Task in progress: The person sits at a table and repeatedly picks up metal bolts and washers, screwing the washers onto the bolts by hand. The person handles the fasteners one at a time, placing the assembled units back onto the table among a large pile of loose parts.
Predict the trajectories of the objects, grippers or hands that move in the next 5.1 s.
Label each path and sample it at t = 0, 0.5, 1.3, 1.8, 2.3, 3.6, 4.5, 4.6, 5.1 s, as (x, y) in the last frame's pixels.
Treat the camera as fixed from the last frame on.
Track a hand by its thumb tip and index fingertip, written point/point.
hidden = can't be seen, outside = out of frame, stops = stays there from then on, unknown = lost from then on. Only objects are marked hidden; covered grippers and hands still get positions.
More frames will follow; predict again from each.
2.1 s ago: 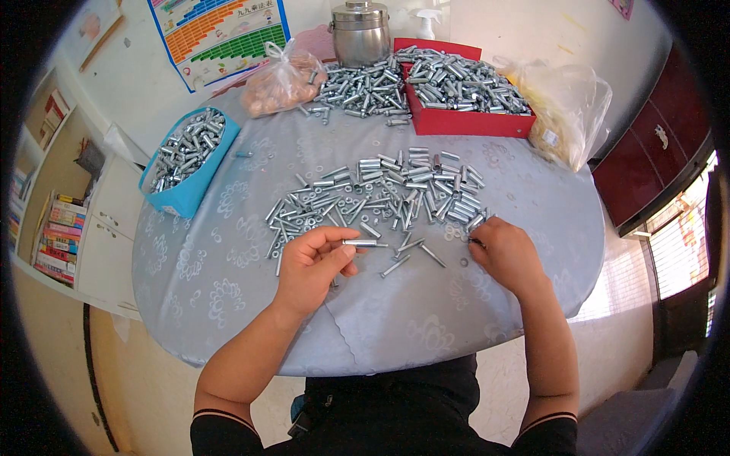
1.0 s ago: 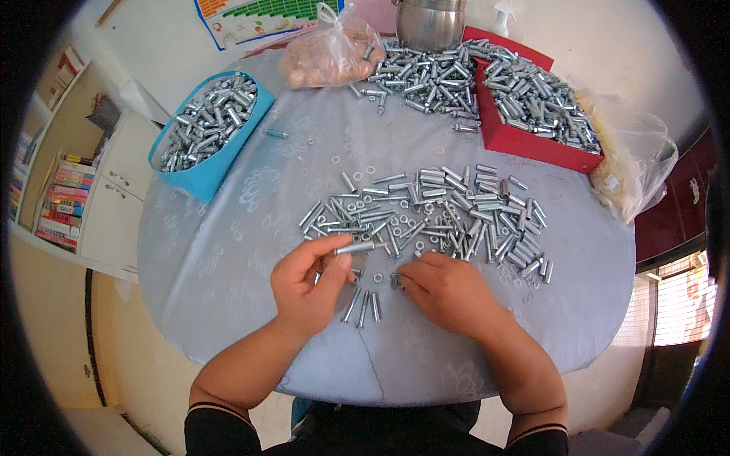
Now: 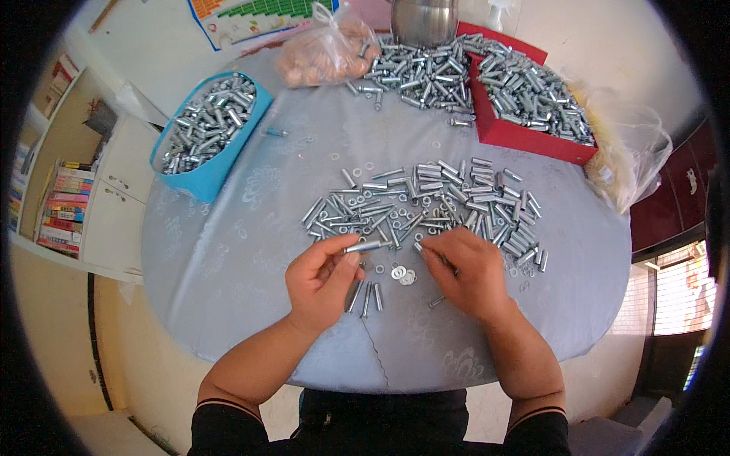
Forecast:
sleeved metal expansion bolt: (365, 246) (377, 246) (380, 253) (378, 250) (384, 253) (374, 240) (384, 251) (384, 250) (368, 236)
flat metal washer: hidden (398, 273) (409, 256) (406, 268) (410, 252) (411, 248) (402, 249) (401, 249) (382, 230)
left hand: (352, 261)/(354, 242) (364, 257)/(367, 239) (365, 263)/(371, 244) (363, 261)/(368, 242) (369, 264)/(375, 245) (363, 255)/(366, 235) (371, 264)/(377, 246) (370, 262)/(377, 244) (357, 251)/(360, 230)
right hand: (428, 261)/(430, 247) (405, 270)/(410, 260) (416, 259)/(417, 254) (416, 271)/(413, 263) (415, 258)/(416, 251) (412, 254)/(410, 246) (408, 255)/(410, 243) (406, 257)/(408, 243) (389, 279)/(386, 269)

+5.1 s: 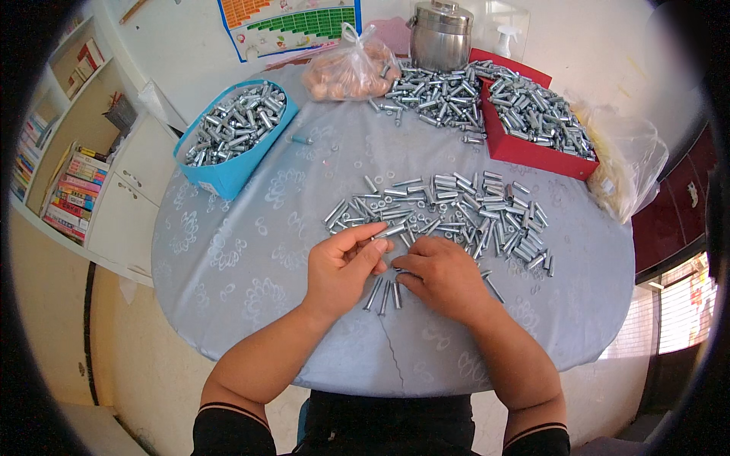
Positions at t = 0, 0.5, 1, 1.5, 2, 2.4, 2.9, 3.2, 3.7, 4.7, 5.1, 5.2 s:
sleeved metal expansion bolt: (391, 231) (398, 240) (404, 244) (410, 253) stops
flat metal washer: (404, 227) (413, 238) (418, 243) (425, 251) stops
metal hex nut: (398, 270) (428, 239) (427, 242) (432, 251) stops
left hand: (380, 245)/(383, 226) (387, 252)/(391, 235) (391, 258)/(396, 239) (393, 264)/(401, 246) (393, 261)/(400, 244) (393, 261)/(400, 244) (394, 262)/(401, 245) (395, 263)/(402, 247) stops
right hand: (407, 278)/(405, 268) (428, 252)/(431, 239) (430, 249)/(427, 235) (434, 244)/(436, 255) (431, 244)/(429, 248) (428, 256)/(429, 249) (428, 252)/(429, 247) (425, 255)/(428, 251) stops

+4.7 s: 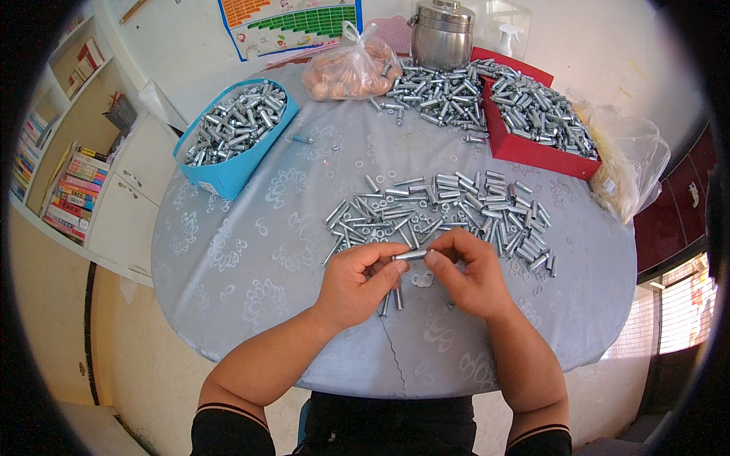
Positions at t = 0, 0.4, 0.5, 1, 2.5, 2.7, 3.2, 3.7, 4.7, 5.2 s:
bare metal bolt: (374, 296) (374, 296) (374, 296) (374, 296) (374, 296) (374, 296) (374, 296) (374, 296) (377, 260) (381, 253)
metal bolt sleeve: (399, 298) (399, 298) (399, 298) (399, 298) (399, 298) (399, 298) (399, 298) (399, 298) (399, 298) (420, 308)
left hand: (400, 267)/(405, 251) (399, 268)/(404, 252) (400, 267)/(405, 251) (399, 266)/(404, 249) (395, 264)/(401, 247) (397, 267)/(402, 247) (362, 231)/(361, 212) (371, 240)/(372, 236) (369, 273)/(360, 268) (383, 261)/(376, 260)
right hand: (429, 257)/(433, 255) (431, 257)/(435, 257) (431, 256)/(435, 254) (436, 253)/(437, 246) (428, 257)/(429, 248) (426, 257)/(427, 250) (500, 190)/(485, 179) (475, 213)/(468, 214) (425, 284)/(427, 272) (432, 318)/(426, 300)

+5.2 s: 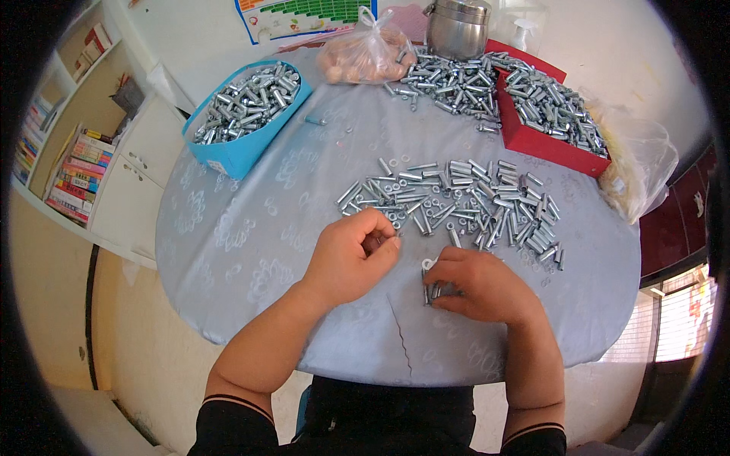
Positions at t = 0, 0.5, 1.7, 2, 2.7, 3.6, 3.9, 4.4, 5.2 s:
bare metal bolt: (394, 236) (410, 237) (412, 235) (411, 231) (408, 231) (407, 228) (409, 243) (406, 227) (413, 229)
metal bolt sleeve: (437, 290) (441, 236) (436, 234) (462, 221) (446, 236) (445, 237) (437, 243) (443, 232) (439, 229)
left hand: (395, 245)/(387, 243) (402, 249)/(398, 241) (400, 245)/(404, 230) (396, 241)/(400, 227) (390, 228)/(392, 215) (386, 226)/(388, 214) (397, 238)/(401, 227) (382, 221)/(386, 210) (390, 226)/(398, 216)
right hand: (441, 305)/(436, 286) (448, 259)/(445, 241) (448, 245)/(446, 227) (470, 223)/(467, 213) (447, 249)/(443, 232) (448, 249)/(443, 232) (444, 251)/(440, 235) (448, 242)/(449, 228) (446, 238)/(447, 226)

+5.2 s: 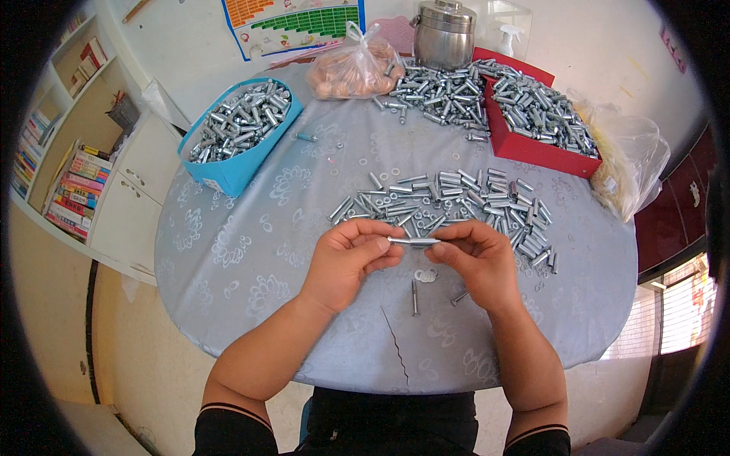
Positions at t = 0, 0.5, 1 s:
bare metal bolt: (404, 241) (412, 256) (396, 237)
metal bolt sleeve: (424, 242) (418, 255) (397, 236)
left hand: (382, 239)/(390, 229) (404, 263)/(410, 250) (389, 244)/(392, 235)
right hand: (437, 248)/(439, 236) (429, 254)/(433, 253) (429, 269)/(432, 260)

